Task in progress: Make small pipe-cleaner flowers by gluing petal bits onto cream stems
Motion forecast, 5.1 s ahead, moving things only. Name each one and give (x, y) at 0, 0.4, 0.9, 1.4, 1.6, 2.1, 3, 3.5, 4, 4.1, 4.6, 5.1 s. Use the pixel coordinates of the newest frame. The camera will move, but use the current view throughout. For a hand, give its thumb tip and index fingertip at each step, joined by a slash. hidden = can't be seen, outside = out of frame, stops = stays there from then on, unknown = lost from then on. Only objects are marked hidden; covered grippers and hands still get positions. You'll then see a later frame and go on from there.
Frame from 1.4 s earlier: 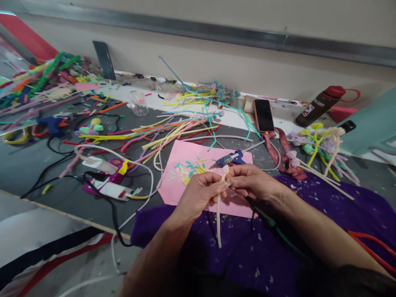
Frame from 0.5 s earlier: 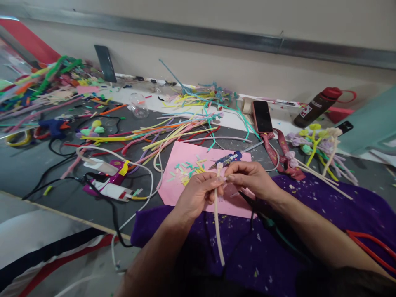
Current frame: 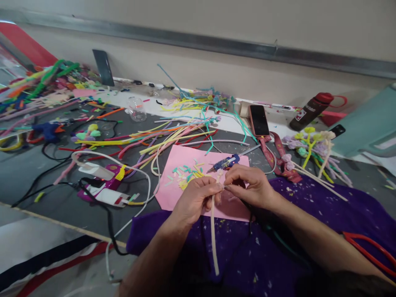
cream pipe-cleaner stem with pale pink flower: (213, 218) (199, 222) (195, 225) (196, 226) (196, 226) (194, 226) (192, 223) (192, 224) (215, 204) (217, 204) (219, 212) (211, 214)
left hand: (223, 186)/(218, 197) (223, 187)/(225, 194) (225, 190)/(221, 203) (225, 192)/(223, 202) (225, 191)/(223, 203) (224, 190)/(222, 202) (225, 195)/(229, 207) (225, 194)/(229, 206) (218, 182)/(222, 187) (217, 181)/(223, 185) (221, 185)/(224, 187) (213, 175)/(221, 179)
right hand: (227, 187)/(227, 190) (239, 174)/(238, 176) (237, 178)/(237, 179) (236, 179)/(235, 181) (236, 180)/(234, 183) (240, 176)/(234, 178) (235, 201)/(227, 189) (235, 200)/(227, 189) (237, 173)/(236, 175) (231, 183)/(232, 188) (222, 193)/(218, 190) (240, 174)/(243, 179)

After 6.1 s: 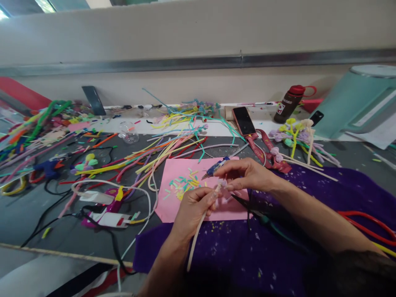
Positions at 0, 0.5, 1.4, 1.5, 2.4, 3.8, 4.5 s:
cream pipe-cleaner stem with pale pink flower: (199, 224) (199, 224) (211, 220) (214, 219) (200, 216) (206, 219) (204, 213)
left hand: (218, 193)/(220, 198) (219, 194)/(222, 201) (213, 191)/(218, 192) (217, 192)/(219, 189) (209, 185)/(208, 189) (214, 185)/(213, 186) (211, 186)/(207, 186)
right hand: (227, 191)/(215, 177) (225, 191)/(216, 182) (214, 211)/(216, 217) (211, 211)/(217, 219) (236, 183)/(238, 185) (217, 183)/(215, 185) (217, 181)/(213, 182)

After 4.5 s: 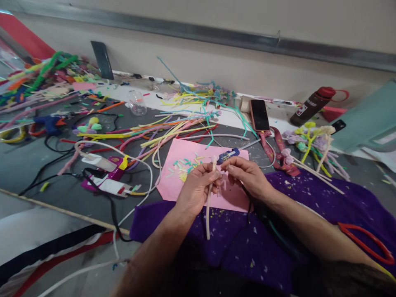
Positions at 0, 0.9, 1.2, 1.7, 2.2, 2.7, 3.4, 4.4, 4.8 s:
cream pipe-cleaner stem with pale pink flower: (209, 197) (208, 201) (208, 200) (209, 197) (211, 197) (207, 191) (201, 190) (196, 185) (197, 185)
blue hot glue gun: (228, 155) (228, 155) (228, 155) (228, 155) (228, 155) (228, 156) (244, 141) (238, 156) (238, 156)
left hand: (220, 173)/(216, 172) (224, 177)/(220, 177) (222, 172)/(221, 177) (221, 172)/(222, 177) (223, 172)/(222, 179) (216, 168)/(214, 173) (207, 164)/(207, 171) (200, 161)/(203, 167) (201, 162)/(204, 167)
right hand: (227, 168)/(222, 169) (227, 179)/(226, 180) (227, 178)/(226, 179) (225, 176)/(225, 178) (226, 174)/(226, 177) (246, 159)/(249, 162) (250, 151)/(246, 150) (237, 173)/(236, 182) (236, 174)/(238, 183)

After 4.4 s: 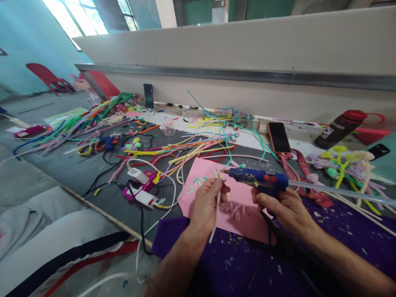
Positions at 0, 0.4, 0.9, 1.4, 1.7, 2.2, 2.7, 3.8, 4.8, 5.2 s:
cream pipe-cleaner stem with pale pink flower: (218, 203) (218, 204) (218, 205) (218, 204) (218, 205) (218, 205) (218, 206) (225, 211) (229, 214) (235, 215)
blue hot glue gun: (258, 178) (258, 178) (256, 178) (258, 179) (256, 179) (256, 179) (257, 179) (247, 178) stops
left hand: (222, 180)/(224, 186) (223, 181)/(226, 186) (223, 180)/(226, 187) (222, 180)/(225, 187) (222, 180)/(225, 187) (224, 181)/(227, 187) (224, 181)/(225, 187) (234, 188)/(234, 199) (244, 198)/(242, 208) (248, 205)/(245, 215)
right hand: (258, 196)/(257, 205) (257, 196)/(259, 206) (255, 195)/(259, 205) (257, 197)/(258, 202) (255, 196)/(254, 201) (256, 195)/(257, 201) (258, 196)/(259, 205) (256, 180)/(260, 180) (265, 188)/(263, 192) (261, 192)/(261, 195)

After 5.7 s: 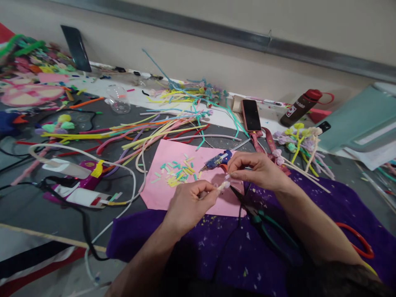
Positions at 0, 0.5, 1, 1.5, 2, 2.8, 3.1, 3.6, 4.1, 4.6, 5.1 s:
cream pipe-cleaner stem with pale pink flower: (210, 196) (211, 195) (211, 196) (201, 203) (200, 208) (207, 209) (207, 209) (200, 206) stops
left hand: (220, 192)/(216, 201) (218, 192)/(217, 199) (218, 192)/(217, 200) (219, 188)/(215, 198) (220, 190)/(216, 200) (223, 194)/(222, 203) (223, 193)/(221, 203) (202, 177)/(208, 181) (211, 182)/(215, 186) (216, 185)/(216, 190) (215, 185)/(215, 190)
right hand: (231, 176)/(233, 179) (229, 180)/(231, 185) (227, 183)/(230, 186) (240, 162)/(232, 163) (235, 173)/(226, 173) (229, 176)/(221, 190) (229, 175)/(222, 190) (223, 172)/(216, 179) (224, 180)/(220, 167) (226, 182)/(219, 164) (225, 183)/(216, 167)

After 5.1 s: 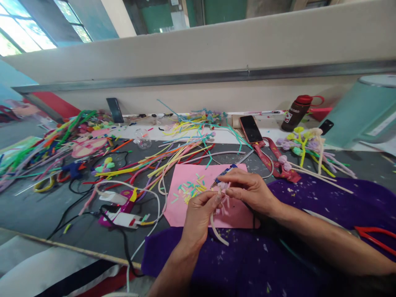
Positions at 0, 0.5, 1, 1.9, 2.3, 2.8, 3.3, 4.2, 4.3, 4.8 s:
cream pipe-cleaner stem with pale pink flower: (212, 215) (212, 214) (212, 214) (211, 214) (212, 219) (212, 220) (209, 212) (214, 219) (212, 222) (213, 227)
left hand: (222, 196)/(223, 201) (220, 194)/(223, 196) (221, 196)/(223, 197) (219, 194)/(222, 198) (224, 201)/(225, 212) (225, 201)/(223, 215) (207, 191)/(212, 192) (217, 194)/(219, 196) (221, 197)/(221, 201) (231, 205)/(229, 214)
right hand: (227, 193)/(219, 181) (229, 188)/(223, 172) (227, 188)/(225, 186) (230, 184)/(222, 181) (231, 200)/(220, 186) (230, 204)/(223, 193) (221, 206)/(216, 203) (227, 203)/(229, 209) (233, 190)/(233, 194) (240, 193)/(234, 191)

